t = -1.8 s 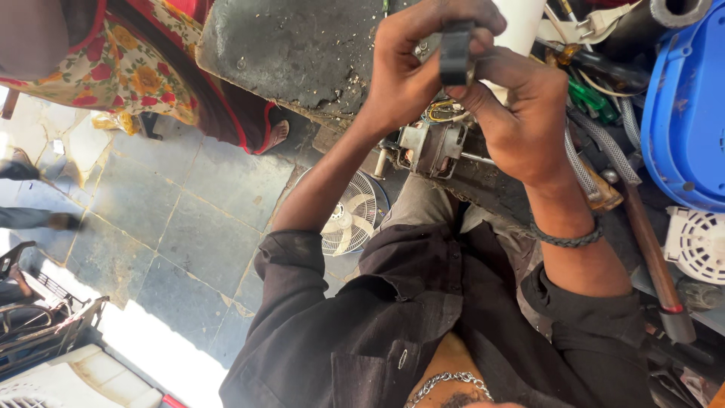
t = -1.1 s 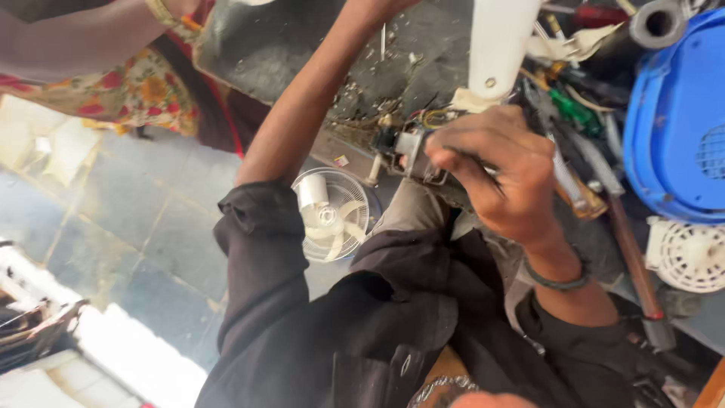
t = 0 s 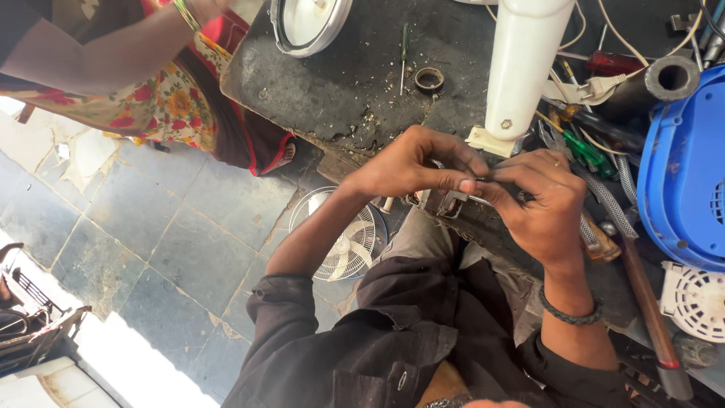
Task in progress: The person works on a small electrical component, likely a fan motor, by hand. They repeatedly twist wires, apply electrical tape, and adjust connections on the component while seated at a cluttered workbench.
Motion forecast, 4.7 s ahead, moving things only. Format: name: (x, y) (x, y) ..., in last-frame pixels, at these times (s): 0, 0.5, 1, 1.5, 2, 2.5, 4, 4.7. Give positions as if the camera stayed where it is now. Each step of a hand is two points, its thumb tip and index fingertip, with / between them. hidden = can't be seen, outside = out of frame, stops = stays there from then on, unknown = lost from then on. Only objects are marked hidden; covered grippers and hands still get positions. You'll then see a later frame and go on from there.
short strip of black tape: (485, 178) (475, 177) (479, 167) (463, 146) (452, 126) (435, 133) (443, 137) hidden
left hand: (469, 187)/(482, 174) (462, 173)/(467, 169) (421, 128)/(426, 115) (432, 148)/(432, 139) (435, 143)/(438, 134) (434, 143)/(433, 123) (437, 139)/(442, 132) (437, 144)/(439, 140)
right hand: (470, 185)/(491, 179) (457, 201)/(475, 179) (473, 170)/(486, 174) (463, 154)/(468, 146) (453, 123)/(458, 111) (443, 137)/(445, 128) (458, 144)/(453, 135) (456, 142)/(459, 134)

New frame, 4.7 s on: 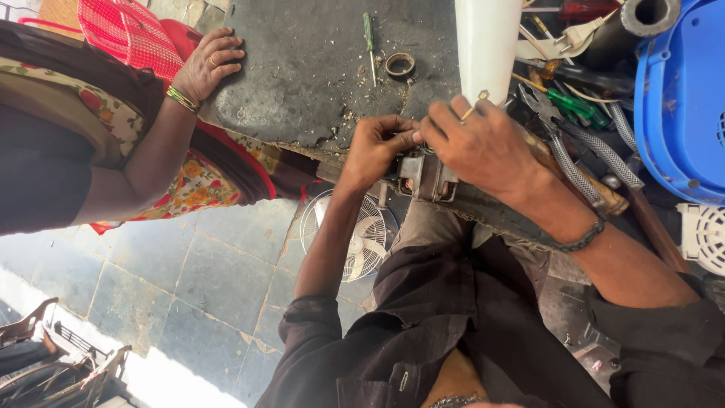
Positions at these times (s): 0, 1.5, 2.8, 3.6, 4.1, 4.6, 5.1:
right hand: (435, 131)/(436, 122) (420, 127)/(426, 118) (440, 129)/(445, 124) (440, 134)/(438, 122) (439, 128)/(426, 110) (441, 131)/(445, 125) (439, 135)/(441, 124)

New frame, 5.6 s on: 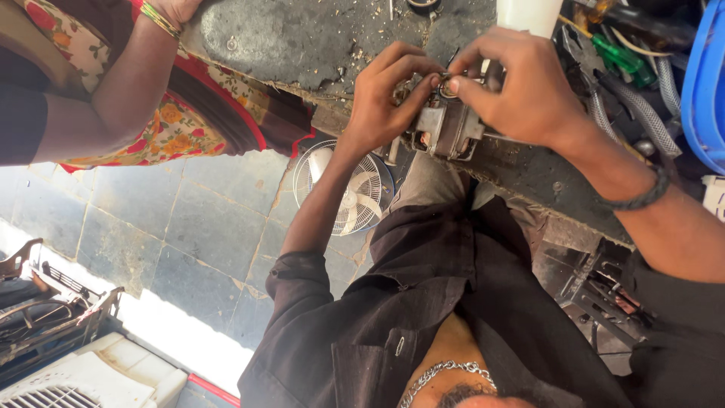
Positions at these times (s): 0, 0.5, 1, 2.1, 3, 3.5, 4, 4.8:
black electrical tape roll: (423, 5) (423, 5) (423, 5) hidden hidden hidden hidden (626, 346)
bundle of motor wires: (445, 85) (445, 85) (445, 74) (436, 68) (437, 73) (430, 65) (431, 71) (436, 67)
left hand: (435, 77)/(435, 64) (440, 77)/(441, 59) (445, 53)/(447, 50) (437, 58)/(444, 63) (435, 67)/(438, 58) (425, 59)/(432, 51) (429, 61)/(436, 57) (433, 62)/(439, 56)
right hand: (453, 79)/(456, 67) (453, 73)/(464, 71) (507, 107)/(516, 102) (470, 52)/(456, 39) (456, 48)/(450, 44) (424, 38)/(420, 34) (473, 17)/outside (548, 360)/(597, 336)

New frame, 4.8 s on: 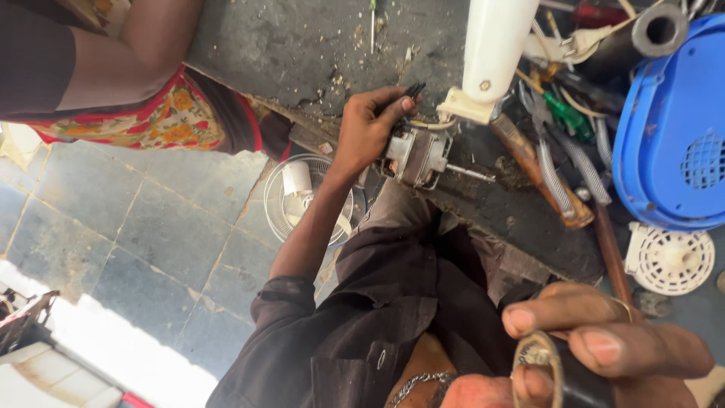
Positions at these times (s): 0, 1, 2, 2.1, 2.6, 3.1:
black electrical tape roll: (561, 372) (588, 380) (574, 374) (571, 374) (455, 65) (418, 105)
right hand: (499, 385)/(539, 363) outside/(630, 373) (572, 386)/(572, 325) (578, 365)/(565, 308) (463, 97)/(462, 89) (433, 118)/(431, 114)

